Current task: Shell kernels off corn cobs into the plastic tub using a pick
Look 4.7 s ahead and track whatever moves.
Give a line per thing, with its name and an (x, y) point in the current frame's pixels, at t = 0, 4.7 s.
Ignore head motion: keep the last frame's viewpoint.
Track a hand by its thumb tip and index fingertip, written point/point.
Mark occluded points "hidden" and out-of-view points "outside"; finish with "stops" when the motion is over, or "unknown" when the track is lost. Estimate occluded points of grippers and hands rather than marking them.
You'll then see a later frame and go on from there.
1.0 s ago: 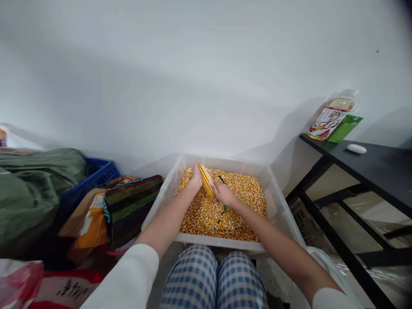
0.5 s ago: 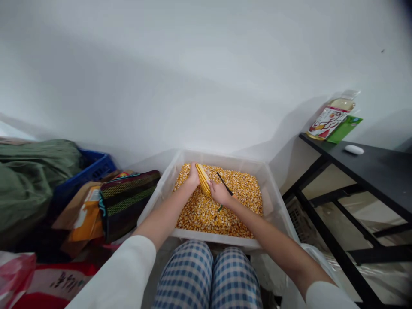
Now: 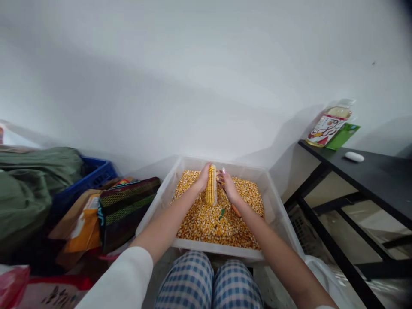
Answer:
right hand: (223, 172)/(216, 172) (214, 182)/(218, 167)

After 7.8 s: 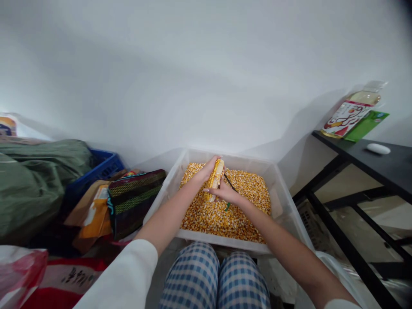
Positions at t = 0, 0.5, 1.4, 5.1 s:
yellow corn cob: (214, 179) (212, 180) (211, 180) (211, 171)
left hand: (219, 155)/(227, 164) (219, 156)/(226, 166) (218, 156)/(225, 163) (209, 148)/(215, 156)
right hand: (207, 191)/(209, 178) (209, 192)/(209, 180) (207, 195)/(208, 178) (217, 196)/(217, 193)

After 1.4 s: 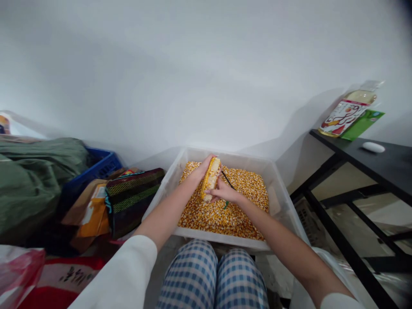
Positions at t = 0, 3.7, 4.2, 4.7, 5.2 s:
yellow corn cob: (210, 179) (210, 170) (212, 176) stops
left hand: (216, 155)/(224, 162) (207, 147)/(214, 155) (217, 156)/(217, 160) (219, 156)/(219, 163) (211, 153)/(215, 160)
right hand: (205, 194)/(207, 177) (215, 195)/(215, 192) (221, 206)/(226, 207) (225, 202)/(228, 205) (224, 211)/(223, 209)

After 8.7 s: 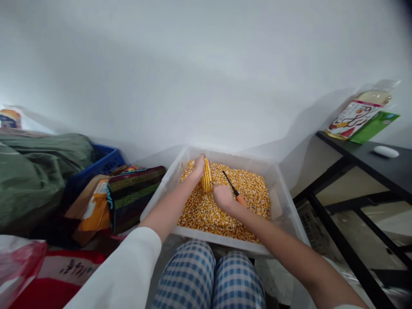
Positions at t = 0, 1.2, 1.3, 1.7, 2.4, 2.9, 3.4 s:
left hand: (205, 155)/(208, 159) (216, 154)/(219, 166) (206, 153)/(211, 161) (204, 154)/(209, 159) stops

